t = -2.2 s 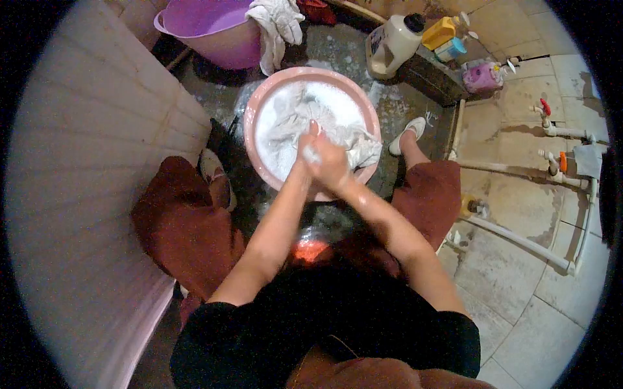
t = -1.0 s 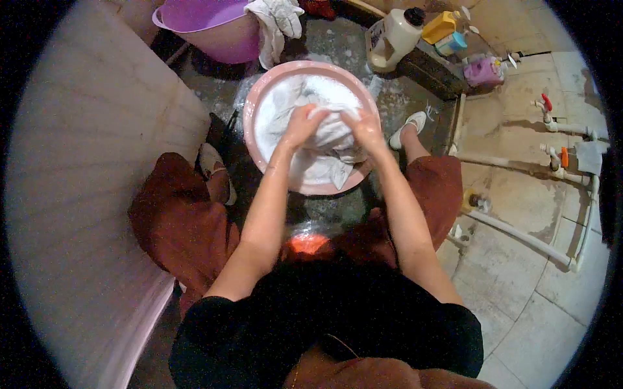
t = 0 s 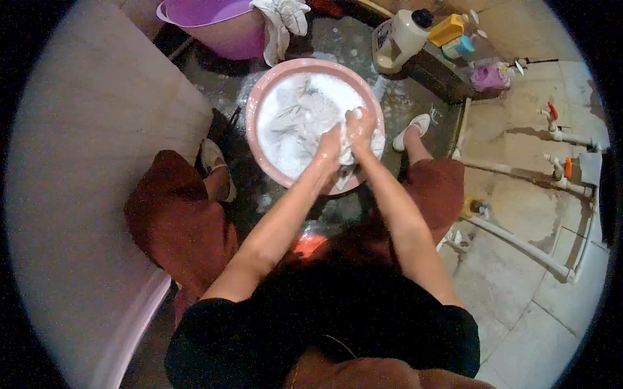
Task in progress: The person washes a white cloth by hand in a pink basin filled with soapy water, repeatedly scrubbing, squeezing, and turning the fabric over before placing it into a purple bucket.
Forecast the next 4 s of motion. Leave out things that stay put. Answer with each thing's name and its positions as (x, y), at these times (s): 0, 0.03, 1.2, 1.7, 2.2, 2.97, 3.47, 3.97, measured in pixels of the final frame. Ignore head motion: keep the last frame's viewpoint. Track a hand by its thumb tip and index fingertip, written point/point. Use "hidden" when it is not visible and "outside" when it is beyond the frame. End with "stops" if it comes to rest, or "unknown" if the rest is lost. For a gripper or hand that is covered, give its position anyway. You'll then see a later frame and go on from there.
wet white cloth: (323, 123) (322, 123) (355, 117) (352, 117) (326, 126) (316, 122) (320, 128) (345, 123)
left hand: (337, 120)/(346, 121) (338, 120)/(347, 123) (351, 99)/(340, 97) (324, 110)/(316, 118) (332, 135)/(341, 134) (366, 152)/(353, 141) (323, 127)/(334, 125) (340, 111)/(339, 106)
right hand: (342, 112)/(346, 118) (344, 111)/(348, 118) (379, 100)/(387, 93) (384, 100)/(390, 93) (339, 120)/(351, 120) (339, 131)/(348, 114) (322, 141)/(330, 139) (355, 109)/(353, 108)

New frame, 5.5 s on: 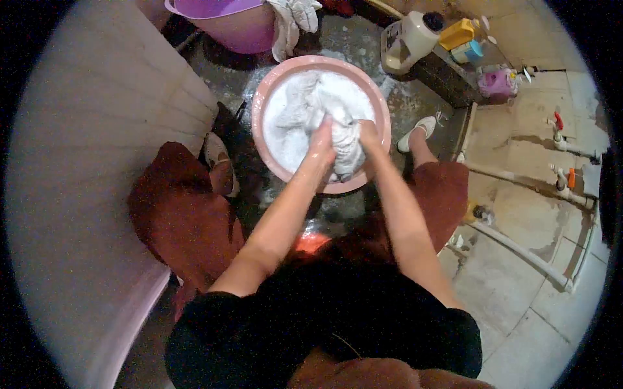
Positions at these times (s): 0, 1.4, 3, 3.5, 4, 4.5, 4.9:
wet white cloth: (337, 128) (336, 129) (333, 120) (353, 135) (341, 132) (340, 127) (350, 133)
left hand: (322, 115)/(329, 114) (318, 111)/(333, 114) (317, 128)/(334, 132) (342, 93)/(348, 94) (339, 120)/(353, 130) (338, 123)/(346, 123) (346, 110)/(352, 110)
right hand: (352, 114)/(351, 125) (332, 123)/(340, 129) (342, 113)/(341, 122) (374, 95)/(374, 101) (321, 146)/(328, 151) (351, 117)/(351, 125) (356, 111)/(352, 117)

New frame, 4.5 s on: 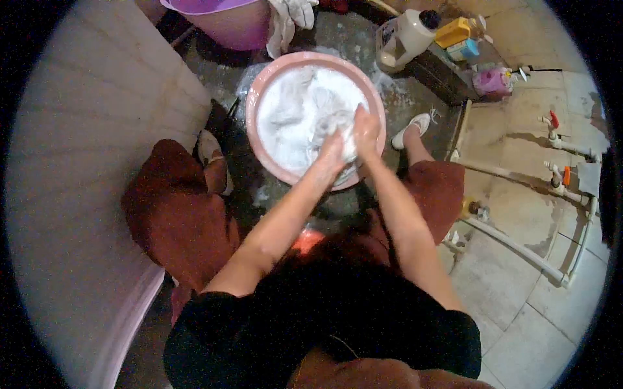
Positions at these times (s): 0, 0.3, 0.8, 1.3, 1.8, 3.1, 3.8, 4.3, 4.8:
wet white cloth: (337, 124) (347, 129) (317, 111) (319, 114) (324, 122) (325, 119) (323, 116) (336, 124) (362, 114)
left hand: (334, 119)/(342, 119) (343, 106)/(349, 106) (320, 115)/(332, 111) (331, 131)/(339, 130) (349, 127)/(353, 135) (317, 116)/(329, 114) (325, 120)/(335, 121) (329, 121)/(337, 118) (365, 89)/(370, 89)
right hand: (348, 113)/(347, 121) (352, 107)/(348, 113) (343, 131)/(343, 125) (324, 125)/(325, 131) (355, 111)/(364, 107) (336, 119)/(336, 122) (317, 143)/(324, 141) (349, 113)/(346, 122) (371, 117)/(363, 110)

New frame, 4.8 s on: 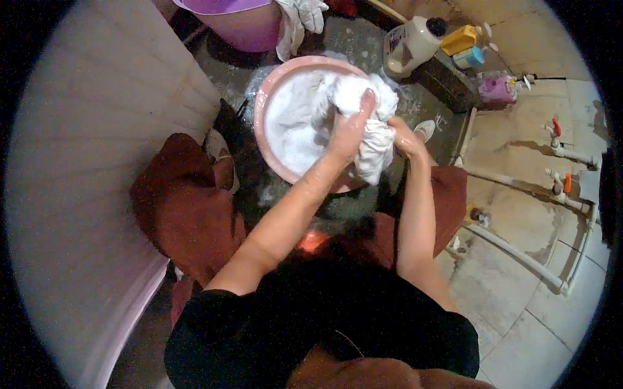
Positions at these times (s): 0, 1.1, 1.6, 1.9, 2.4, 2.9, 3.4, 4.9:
wet white cloth: (368, 119) (332, 115) (347, 122) (340, 124) (333, 117) (321, 112) stops
left hand: (372, 95)/(377, 94) (336, 123)/(342, 121) (323, 87)/(338, 90) (332, 107)/(329, 120) (336, 114)/(350, 114) (340, 101)/(349, 112) (325, 106)/(339, 114) (360, 125)/(350, 108)
right hand: (377, 121)/(370, 115) (355, 115)/(351, 124) (391, 99)/(386, 112) (360, 113)/(370, 102) (325, 131)/(330, 137) (357, 105)/(356, 115) (319, 151)/(328, 149) (374, 91)/(372, 93)

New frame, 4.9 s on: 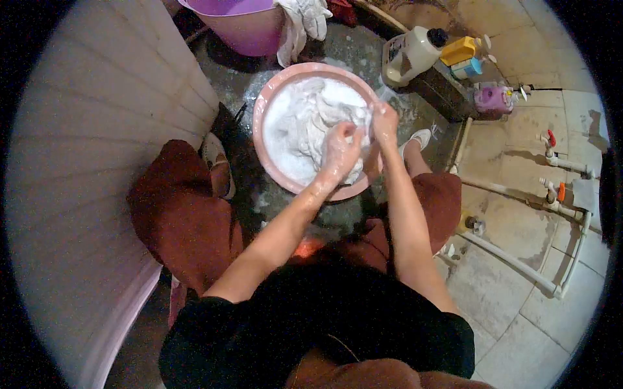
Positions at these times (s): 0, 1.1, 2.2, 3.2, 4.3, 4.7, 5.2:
wet white cloth: (325, 122) (329, 126) (323, 128) (339, 148) (322, 126) (325, 129) (341, 125)
left hand: (360, 134)/(350, 116) (346, 121)/(356, 123) (334, 127)/(351, 130) (314, 144)/(326, 145) (325, 137)/(334, 136) (325, 139)/(332, 137) (359, 127)/(353, 117)
right hand: (375, 100)/(372, 102) (357, 124)/(360, 122) (350, 125)/(350, 133) (321, 190)/(325, 148) (330, 138)/(335, 143) (342, 132)/(342, 136) (362, 142)/(370, 130)

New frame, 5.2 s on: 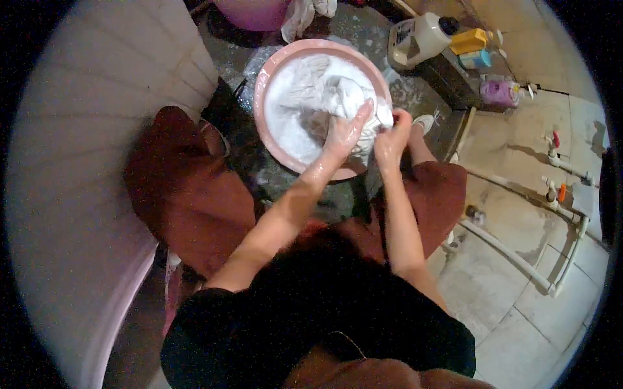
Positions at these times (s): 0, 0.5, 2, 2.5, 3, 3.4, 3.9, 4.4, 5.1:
wet white cloth: (349, 103) (323, 110) (328, 108) (329, 109) (324, 97) (328, 100) (327, 103) (330, 109) (329, 100)
left hand: (369, 105)/(362, 95) (322, 119)/(333, 118) (307, 100)/(322, 105) (331, 128)/(337, 126) (338, 114)/(335, 111) (344, 106)/(361, 121) (335, 125)/(347, 122) (346, 124)/(356, 126) (347, 123)/(349, 128)
right hand: (369, 121)/(377, 110) (308, 155)/(319, 153) (336, 136)/(342, 126) (314, 134)/(317, 134) (342, 107)/(346, 101) (337, 132)/(344, 129) (348, 107)/(349, 110) (354, 115)/(351, 117) (356, 116)/(362, 110)

